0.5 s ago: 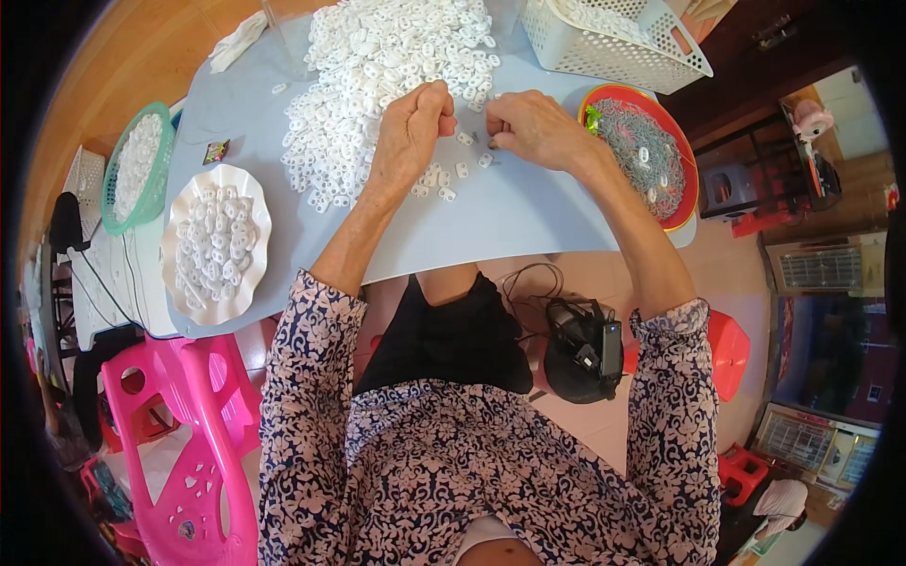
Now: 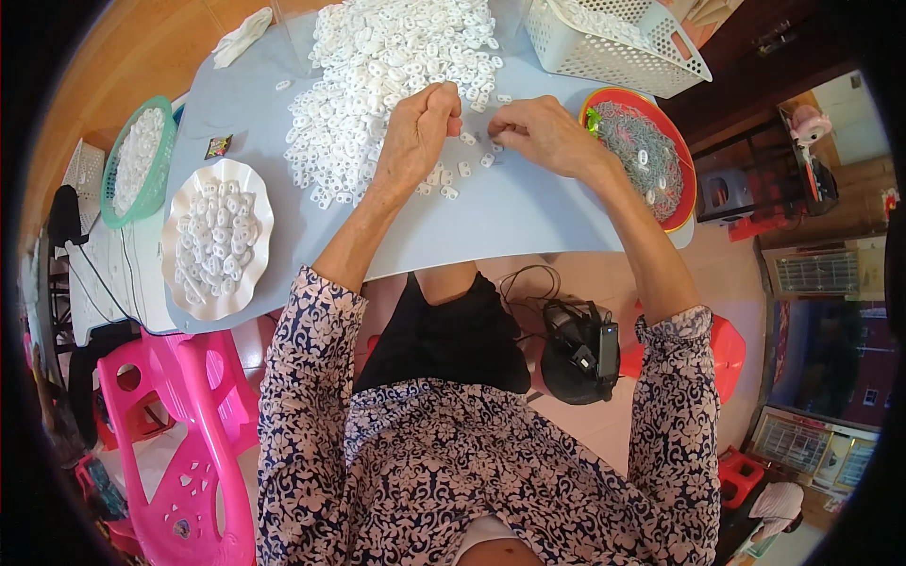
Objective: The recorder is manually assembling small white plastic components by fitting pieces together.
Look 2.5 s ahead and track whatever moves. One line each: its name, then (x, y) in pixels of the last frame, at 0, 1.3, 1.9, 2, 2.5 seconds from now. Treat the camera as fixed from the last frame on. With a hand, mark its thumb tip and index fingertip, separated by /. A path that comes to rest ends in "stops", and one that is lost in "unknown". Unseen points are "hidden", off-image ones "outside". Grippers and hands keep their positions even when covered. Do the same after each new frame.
small white plastic piece: (497, 146) (475, 104) hidden hidden hidden
small white plastic piece: hidden (506, 138) (496, 135) (493, 134) (483, 130)
left hand: (451, 88)/(452, 121) (463, 106)/(472, 115) (458, 107)/(465, 118) (457, 111)/(464, 122) (469, 132)/(468, 146)
right hand: (504, 140)/(499, 132) (483, 101)/(481, 109) (503, 159)/(510, 159) (503, 156)/(511, 153) (493, 121)/(487, 111)

